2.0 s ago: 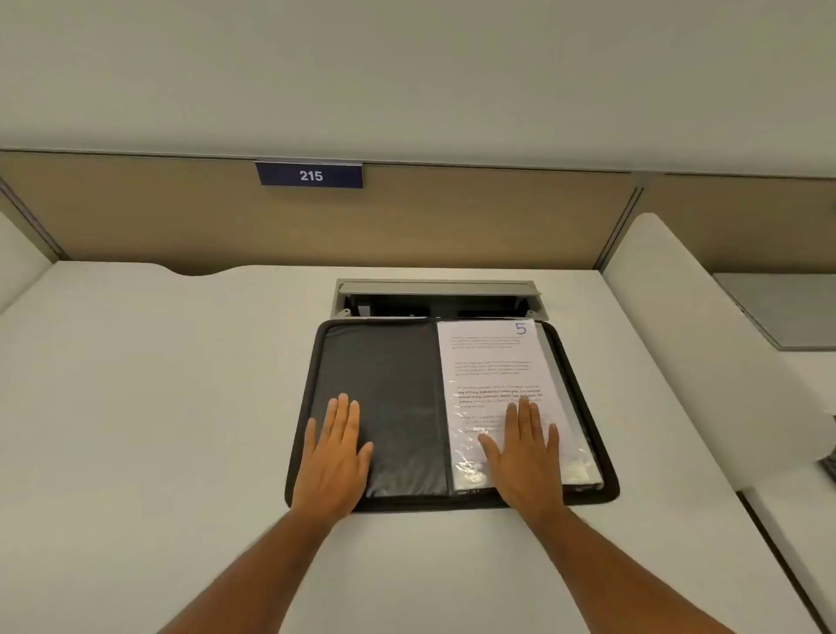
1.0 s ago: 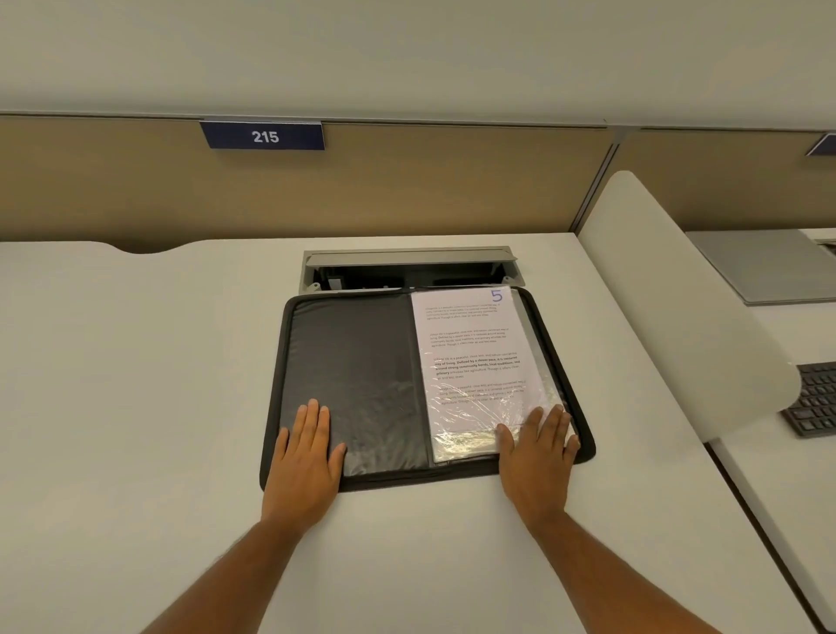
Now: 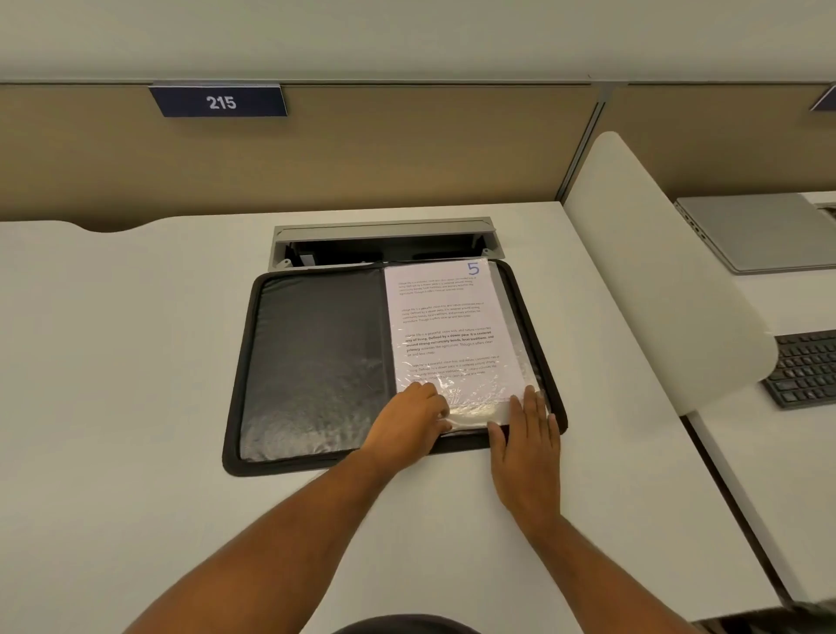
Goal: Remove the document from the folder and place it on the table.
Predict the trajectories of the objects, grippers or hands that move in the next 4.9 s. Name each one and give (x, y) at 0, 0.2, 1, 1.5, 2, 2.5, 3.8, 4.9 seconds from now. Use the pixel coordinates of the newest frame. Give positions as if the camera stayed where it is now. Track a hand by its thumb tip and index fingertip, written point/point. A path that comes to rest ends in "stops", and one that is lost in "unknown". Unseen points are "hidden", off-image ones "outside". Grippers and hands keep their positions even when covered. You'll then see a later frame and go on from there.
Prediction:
printed sheet marked 5: (451, 331) (451, 331) (452, 333) (457, 362) (472, 461) (474, 466) (452, 466) (200, 306)
left hand: (452, 419)/(447, 413) (445, 411)/(445, 414) (426, 404)/(427, 398) (388, 443)/(395, 443) (408, 463)/(403, 464) (409, 456)/(406, 463) (389, 473)/(388, 463) (142, 326)/(147, 301)
right hand: (498, 424)/(517, 400) (480, 436)/(493, 412) (440, 429)/(446, 396) (459, 442)/(458, 441) (464, 556)/(470, 559) (524, 439)/(542, 425) (514, 454)/(507, 440) (272, 303)/(268, 298)

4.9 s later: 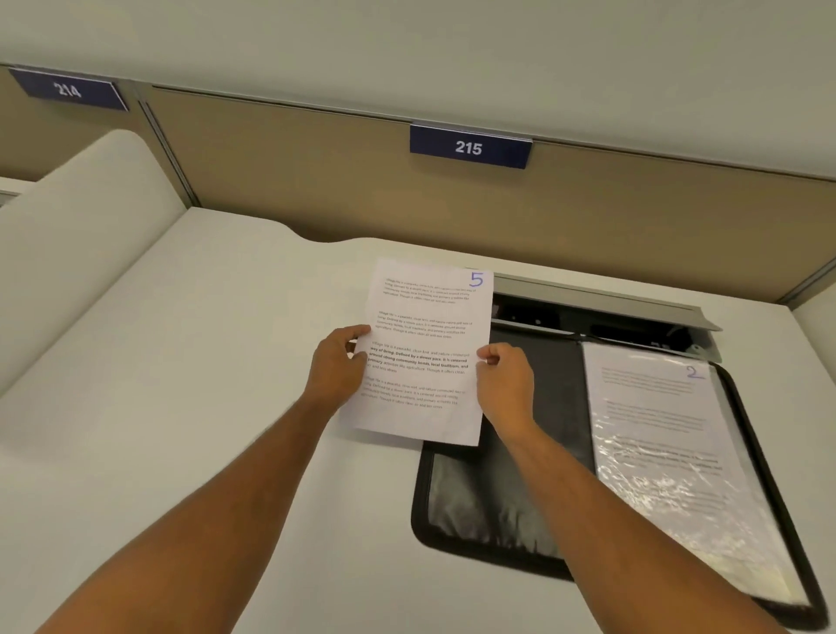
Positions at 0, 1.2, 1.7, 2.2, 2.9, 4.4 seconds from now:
printed sheet marked 5: (422, 350) (391, 304) stops
clear plastic sleeve: (675, 457) (675, 457) (675, 457) (675, 457) (675, 457) (517, 429)
left hand: (360, 353)/(367, 329) (345, 301)/(349, 288) (346, 308)/(349, 295) (360, 319)/(363, 302) (527, 451)/(535, 431) (498, 440)/(489, 418)
right hand: (487, 363)/(483, 356) (427, 318)/(434, 303) (418, 327)/(425, 307) (432, 347)/(437, 324) (590, 485)/(601, 463) (652, 558)/(659, 518)

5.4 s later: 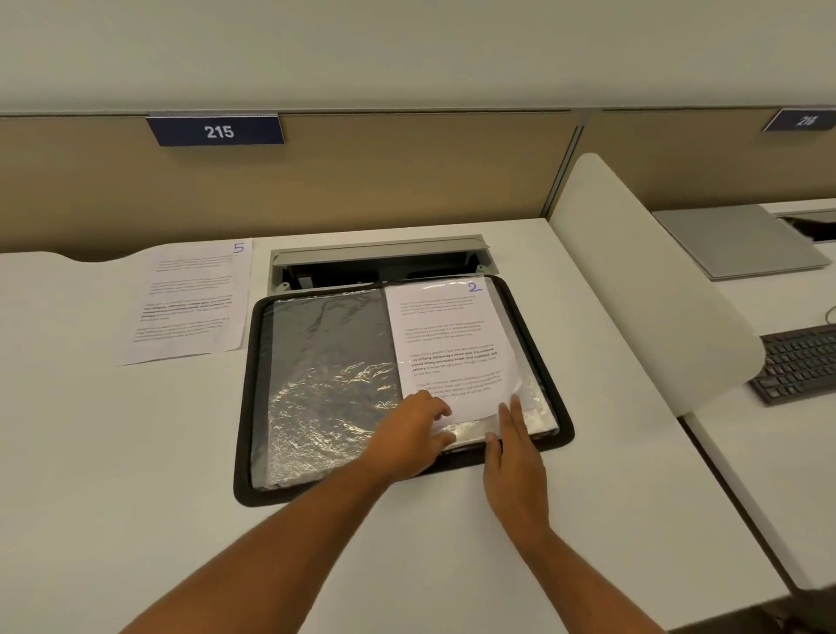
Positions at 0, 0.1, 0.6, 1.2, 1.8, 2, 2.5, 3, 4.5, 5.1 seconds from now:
printed sheet marked 2: (452, 348) (452, 348) (452, 348) (454, 348) (469, 390) (478, 431) (487, 485) (492, 485) (411, 456) (277, 394)
left hand: (454, 434)/(449, 410) (464, 438)/(455, 409) (458, 421)/(451, 421) (459, 402)/(452, 413) (422, 438)/(415, 455) (424, 444)/(417, 463) (414, 459)/(414, 475) (416, 467)/(415, 469) (341, 447)/(340, 441) (193, 377)/(201, 377)
right hand: (487, 437)/(503, 406) (489, 436)/(507, 404) (506, 422)/(516, 400) (450, 443)/(446, 413) (462, 469)/(464, 470) (481, 520)/(483, 531) (520, 507)/(517, 498) (544, 456)/(546, 443) (467, 449)/(461, 440) (331, 376)/(327, 368)

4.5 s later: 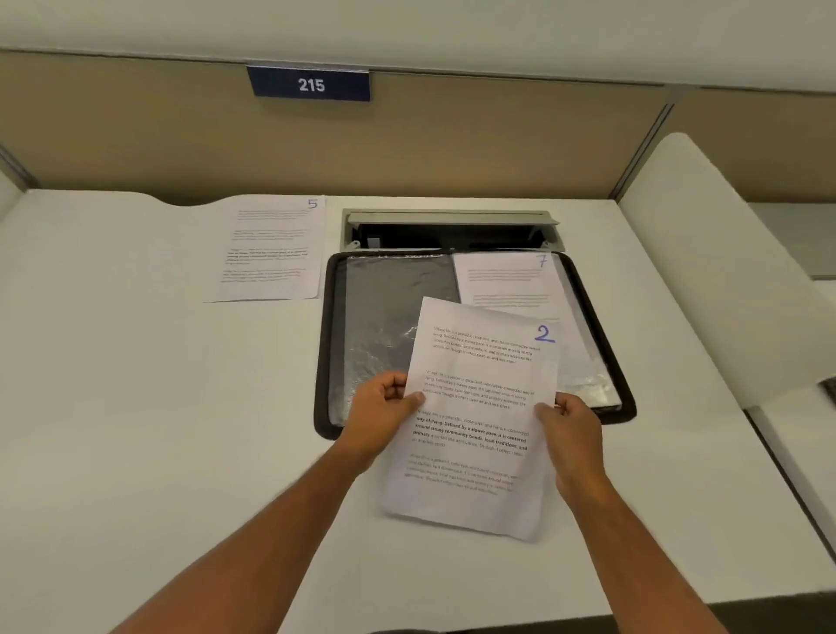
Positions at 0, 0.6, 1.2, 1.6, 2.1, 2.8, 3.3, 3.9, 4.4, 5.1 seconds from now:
printed sheet marked 2: (475, 413) (347, 340) (274, 288) (269, 272) (271, 270) (272, 264) stops
clear plastic sleeve: (549, 320) (549, 320) (549, 320) (549, 320) (549, 320) (549, 320) (549, 320) (530, 334) (476, 304) (404, 336)
left hand: (420, 393)/(418, 388) (284, 316)/(290, 317) (216, 267)/(216, 267) (214, 254)/(214, 255) (214, 250)/(216, 253) (242, 255)/(237, 251) (397, 332)/(402, 327) (450, 365)/(452, 358) (464, 321)/(455, 328) (353, 349)/(329, 326)
right hand: (538, 409)/(533, 401) (409, 329)/(406, 321) (333, 275)/(329, 269) (329, 256)/(324, 254) (332, 256)/(325, 253) (333, 267)/(326, 266) (454, 347)/(459, 329) (541, 393)/(561, 382) (492, 379)/(491, 357) (531, 406)/(557, 387)

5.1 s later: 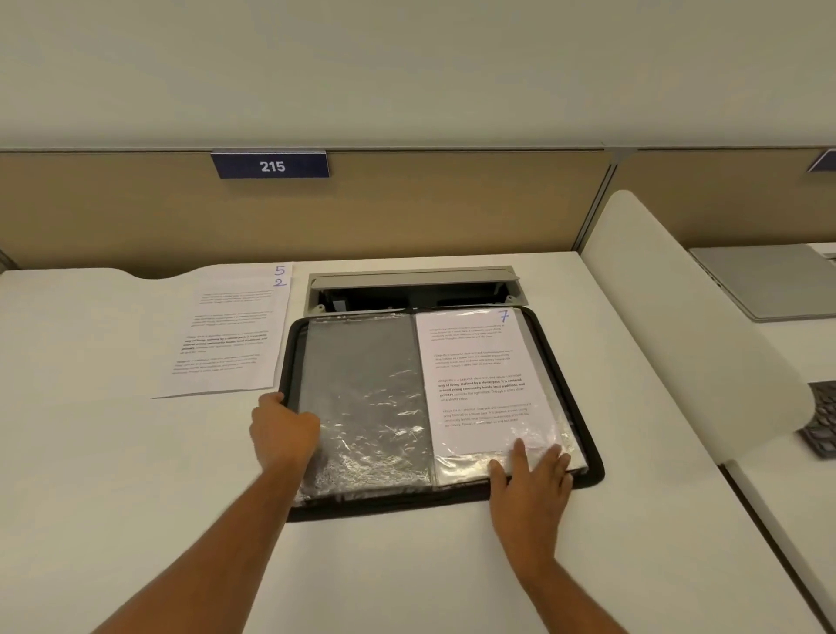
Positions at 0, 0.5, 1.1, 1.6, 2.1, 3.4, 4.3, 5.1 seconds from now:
printed sheet marked 7: (483, 379) (483, 379) (481, 378) (488, 399) (511, 481) (534, 604) (391, 480) (242, 374)
clear plastic sleeve: (362, 401) (337, 378) stops
left hand: (305, 421)/(282, 397) (447, 450)/(444, 432) (470, 429)/(466, 437) (447, 481)/(441, 485) (441, 487)/(438, 500) (483, 537)/(468, 522) (337, 439)/(337, 444) (171, 352)/(179, 356)
right hand: (495, 472)/(521, 449) (494, 461)/(506, 422) (485, 474)/(480, 457) (486, 495)/(482, 467) (512, 582)/(510, 588) (602, 545)/(593, 555) (454, 477)/(454, 469) (292, 351)/(289, 351)

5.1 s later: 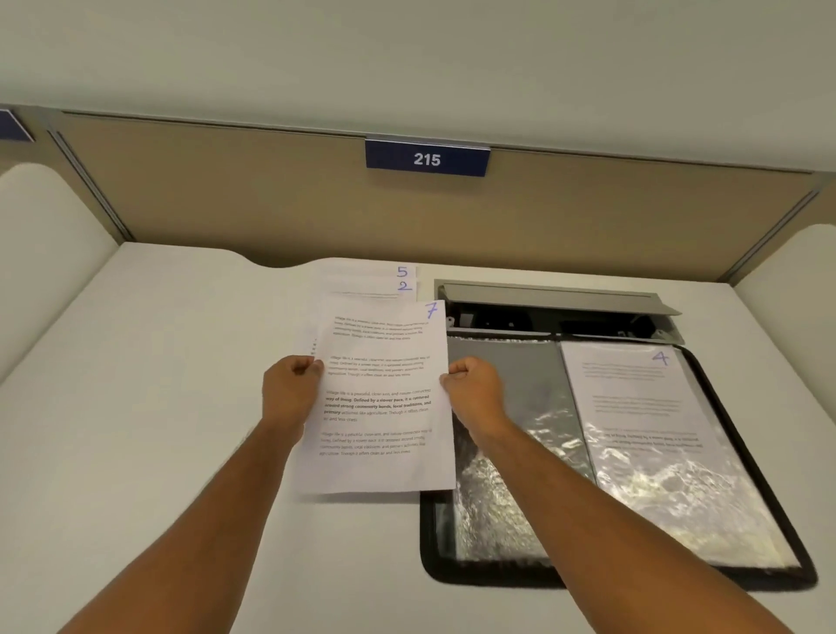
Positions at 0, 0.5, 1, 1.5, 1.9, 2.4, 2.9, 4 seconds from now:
printed sheet marked 7: (380, 392) (352, 363) stops
clear plastic sleeve: (666, 444) (666, 444) (666, 444) (666, 444) (666, 444) (666, 444) (657, 449) (523, 446)
left hand: (316, 363)/(323, 368) (298, 331)/(296, 330) (299, 334)/(302, 334) (298, 338)/(303, 335) (304, 340)/(308, 338) (428, 390)/(432, 383) (565, 479)/(572, 477) (501, 474)/(478, 437)
right hand: (447, 378)/(445, 378) (413, 351)/(412, 353) (413, 353)/(413, 353) (414, 351)/(414, 351) (418, 346)/(421, 350) (509, 418)/(507, 410) (657, 525)/(708, 517) (607, 545)/(616, 494)

